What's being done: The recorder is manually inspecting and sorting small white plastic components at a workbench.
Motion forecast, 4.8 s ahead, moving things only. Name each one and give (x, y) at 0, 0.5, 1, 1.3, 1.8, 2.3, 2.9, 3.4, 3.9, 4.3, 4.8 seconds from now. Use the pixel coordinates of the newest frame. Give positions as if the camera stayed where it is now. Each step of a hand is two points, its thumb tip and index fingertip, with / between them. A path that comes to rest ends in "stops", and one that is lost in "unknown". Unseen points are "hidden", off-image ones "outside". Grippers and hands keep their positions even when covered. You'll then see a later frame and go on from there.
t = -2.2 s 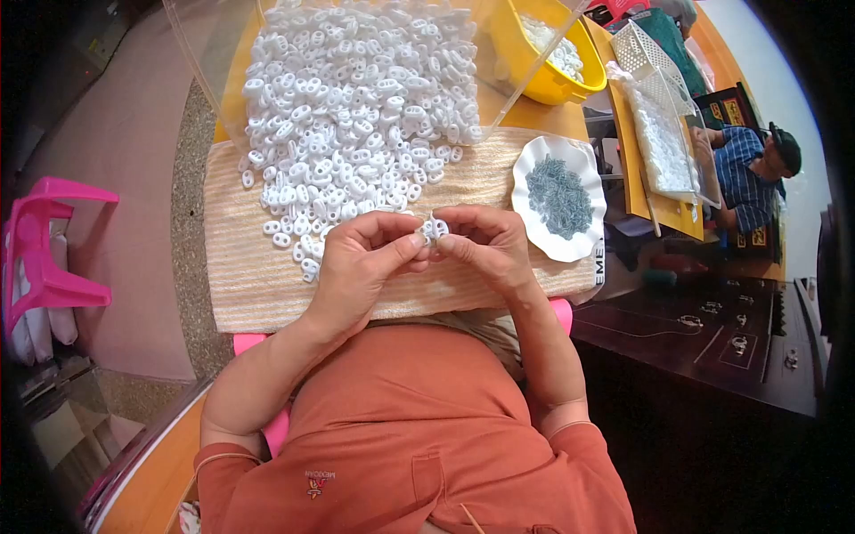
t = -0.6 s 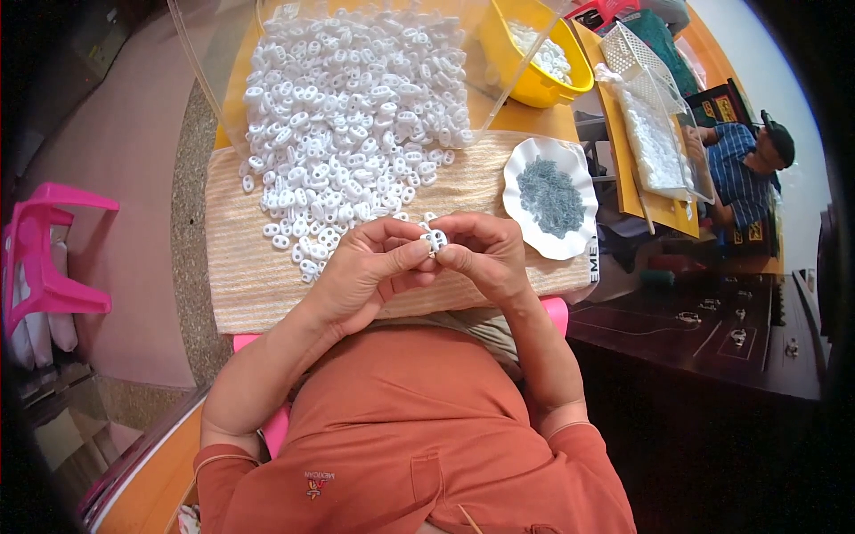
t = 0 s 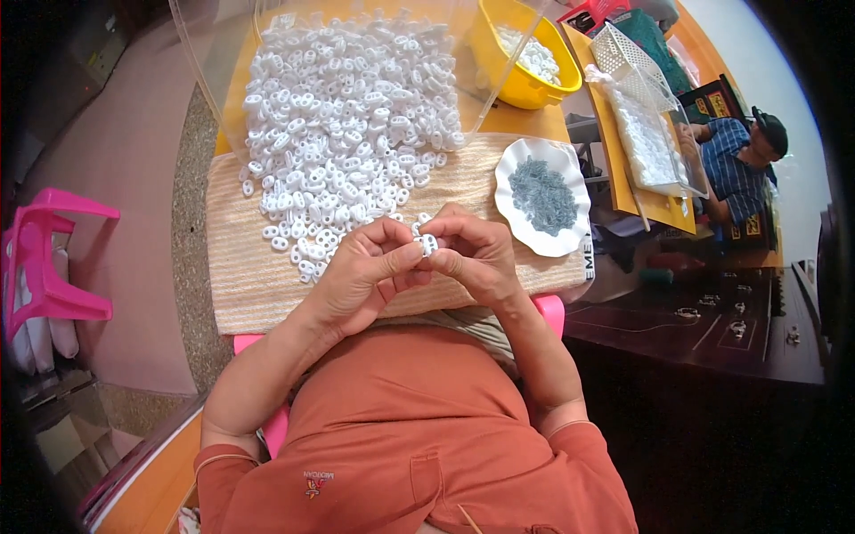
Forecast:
white oval plastic housing: (427, 244) (426, 254) (433, 249) (458, 230) (502, 203) (498, 207) (545, 144) hidden hidden hidden hidden
left hand: (413, 247)/(415, 242) (415, 254)/(416, 256) (417, 249)/(419, 247) (421, 247)/(423, 249) (424, 250)/(421, 252) (425, 251)/(422, 254) (427, 255)/(427, 255) (433, 263)/(432, 261) (438, 270)/(437, 266) stops
right hand: (429, 256)/(421, 233) (433, 266)/(422, 240) (431, 261)/(425, 246) (458, 242)/(454, 231) (502, 206)/(499, 193) (496, 211)/(495, 200) (544, 147)/(543, 134) (559, 76)/(567, 68) (458, 199)/(455, 183) (429, 196)/(429, 172) (431, 204)/(436, 186)

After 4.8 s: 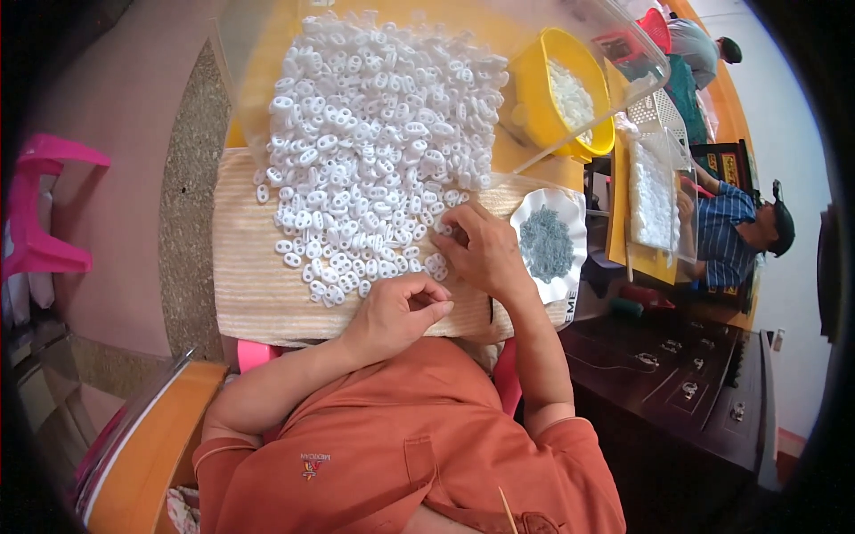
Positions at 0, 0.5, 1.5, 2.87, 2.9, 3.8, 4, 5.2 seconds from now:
left hand: (444, 306)/(441, 302) (444, 304)/(442, 299) (447, 331)/(442, 323) (444, 330)/(442, 320) (444, 330)/(443, 320) (446, 326)/(442, 320) (442, 310)/(440, 305) (428, 284)/(431, 272)
right hand: (444, 236)/(452, 219) (449, 242)/(451, 227) (430, 255)/(427, 242) (454, 213)/(456, 194) (453, 212)/(455, 194) (451, 206)/(457, 198) (456, 214)/(459, 206) (437, 295)/(438, 278)

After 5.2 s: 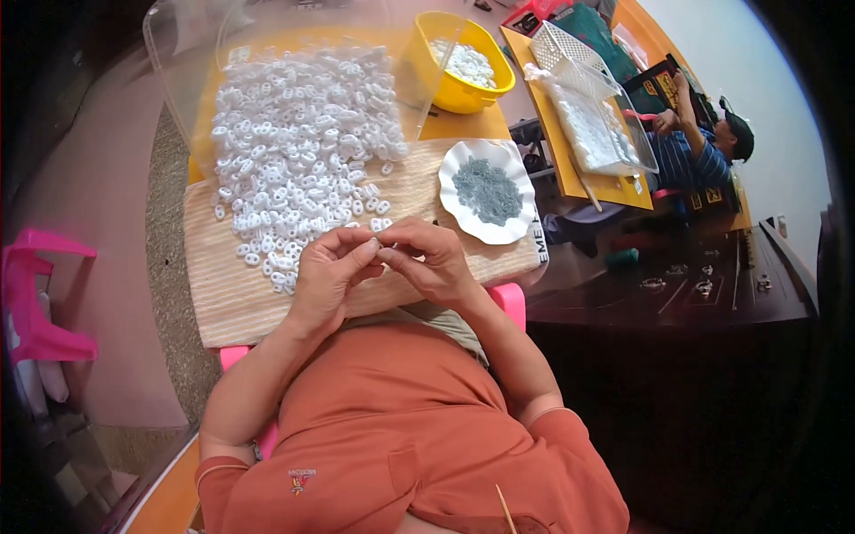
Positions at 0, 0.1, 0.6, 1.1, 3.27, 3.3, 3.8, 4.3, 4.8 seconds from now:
small white plastic insert: (378, 243) (380, 244) (386, 252) (391, 259) (410, 261) (409, 261) (403, 268) (402, 263) (395, 259)
left hand: (371, 245)/(372, 235) (372, 246)/(375, 237) (380, 255)/(382, 244) (386, 263)/(389, 252) (403, 268)/(407, 262) (404, 267)/(408, 262) (396, 265)/(405, 270) (392, 261)/(400, 261) (388, 263)/(394, 253)
right hand: (385, 255)/(380, 238) (387, 257)/(381, 240) (475, 220)/(477, 208) (478, 203)/(474, 192) (434, 254)/(457, 237) (429, 258)/(452, 241) (416, 270)/(414, 257) (411, 258)/(406, 256) (407, 257)/(401, 259)

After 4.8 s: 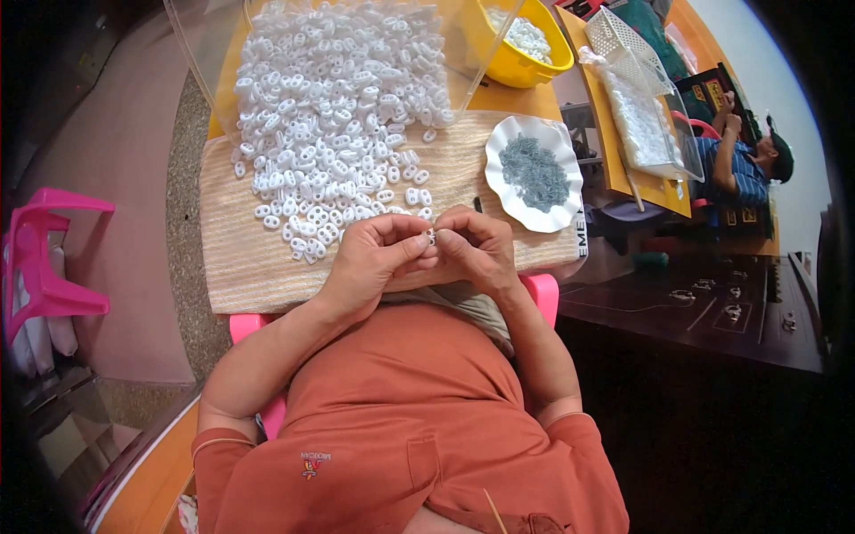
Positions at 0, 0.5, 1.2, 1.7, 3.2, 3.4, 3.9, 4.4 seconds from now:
small white plastic insert: (430, 235) (429, 234) (427, 233) (424, 238) (399, 203) (400, 202) (404, 210) (410, 217)
left hand: (422, 239)/(429, 228) (420, 236)/(426, 227) (419, 235)/(423, 227) (420, 240)/(424, 230) (390, 207)/(393, 197) (392, 208)/(395, 198) (397, 213)/(400, 203) (403, 219)/(405, 208)
right hand: (443, 235)/(436, 235) (443, 236)/(436, 236) (440, 235)/(435, 234) (436, 239)/(431, 242) (439, 226)/(433, 212) (433, 225)/(428, 212) (441, 210)/(439, 195) (426, 226)/(416, 209)

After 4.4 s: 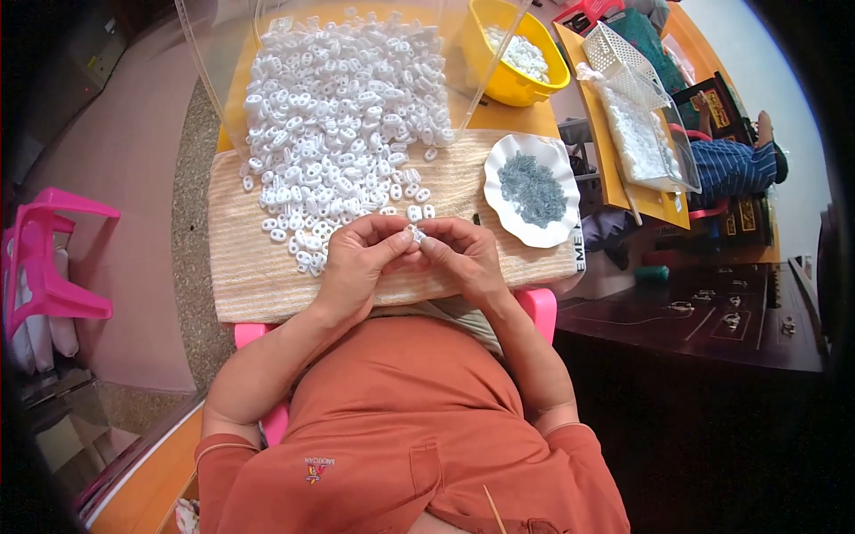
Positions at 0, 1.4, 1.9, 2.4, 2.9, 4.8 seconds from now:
right hand: (426, 241)/(417, 226) (436, 241)/(426, 220) (438, 236)/(427, 222) (429, 240)/(421, 238) (427, 245)/(423, 252) (435, 244)/(428, 222)

